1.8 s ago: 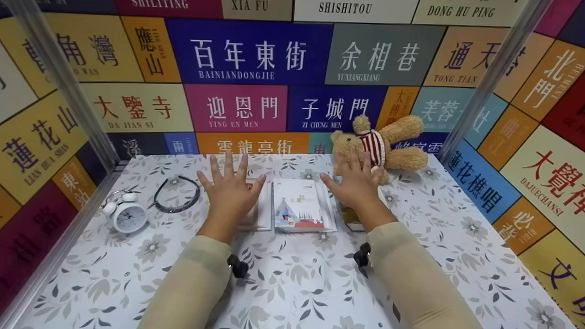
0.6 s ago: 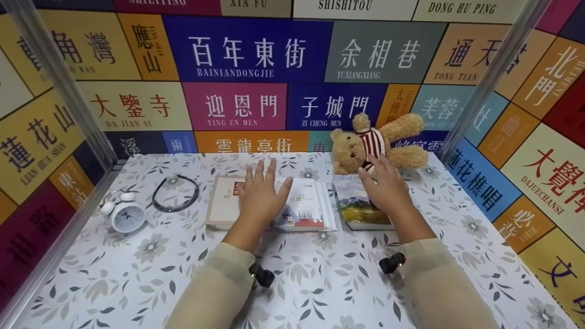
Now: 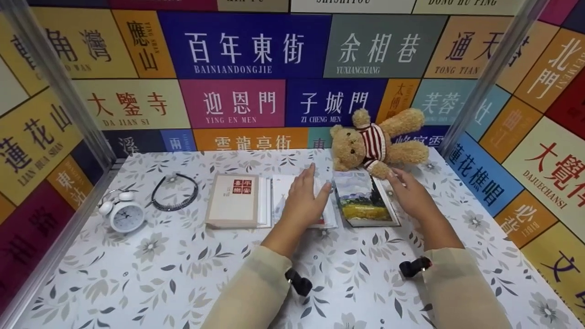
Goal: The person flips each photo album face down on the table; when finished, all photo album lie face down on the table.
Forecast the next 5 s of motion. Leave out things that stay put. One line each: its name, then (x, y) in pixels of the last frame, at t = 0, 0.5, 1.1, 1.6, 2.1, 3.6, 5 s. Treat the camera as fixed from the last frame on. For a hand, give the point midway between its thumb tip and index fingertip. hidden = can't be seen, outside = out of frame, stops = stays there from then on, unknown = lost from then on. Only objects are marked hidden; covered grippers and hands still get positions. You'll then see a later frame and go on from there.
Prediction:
left hand: (326, 170) (352, 181) (353, 197) (357, 194) (359, 185) (375, 208) (366, 201)
right hand: (396, 166) (398, 180) (388, 198) (381, 197) (371, 187) (401, 171) (401, 180)

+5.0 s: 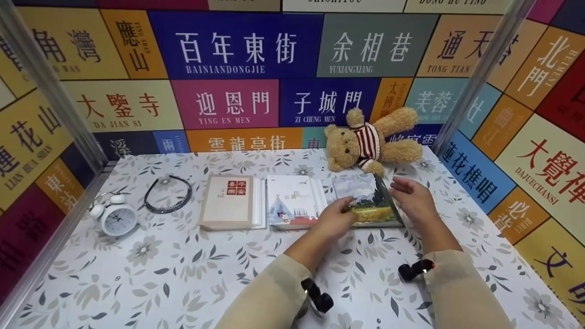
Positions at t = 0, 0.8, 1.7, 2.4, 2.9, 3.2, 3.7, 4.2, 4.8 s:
white and blue illustrated photo album: (294, 201) (294, 201) (294, 201) (294, 201) (297, 201) (297, 199) (296, 197) (296, 194) (292, 189)
left hand: (360, 200) (305, 168) (273, 175) (278, 187) (277, 190) (278, 186) (281, 181) (284, 168) (294, 164)
right hand: (395, 179) (342, 169) (317, 173) (316, 183) (312, 187) (311, 187) (306, 190) (298, 178) (301, 166)

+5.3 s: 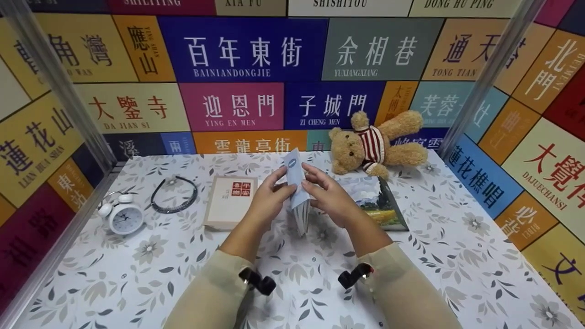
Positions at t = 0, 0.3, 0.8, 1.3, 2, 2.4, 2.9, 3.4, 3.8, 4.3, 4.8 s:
white and blue illustrated photo album: (298, 191) (298, 192) (301, 194) (306, 198) (303, 203) stops
left hand: (297, 170) (295, 172) (297, 176) (299, 190) (294, 187) (272, 172) (230, 172) (218, 181) (216, 191) (220, 172) (233, 167)
right hand: (308, 169) (310, 171) (313, 176) (322, 180) (324, 189) (300, 179) (263, 182) (256, 191) (248, 199) (248, 194) (249, 182)

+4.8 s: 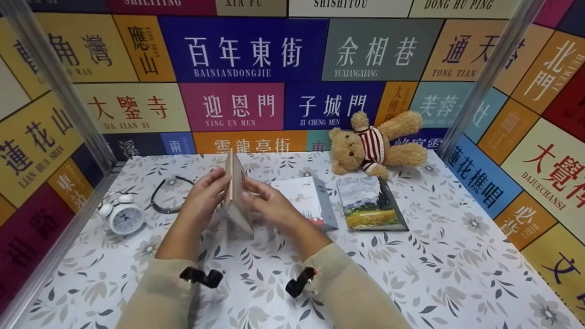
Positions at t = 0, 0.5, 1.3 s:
left hand: (234, 167) (245, 172) (238, 185)
right hand: (249, 181) (252, 179) (264, 182)

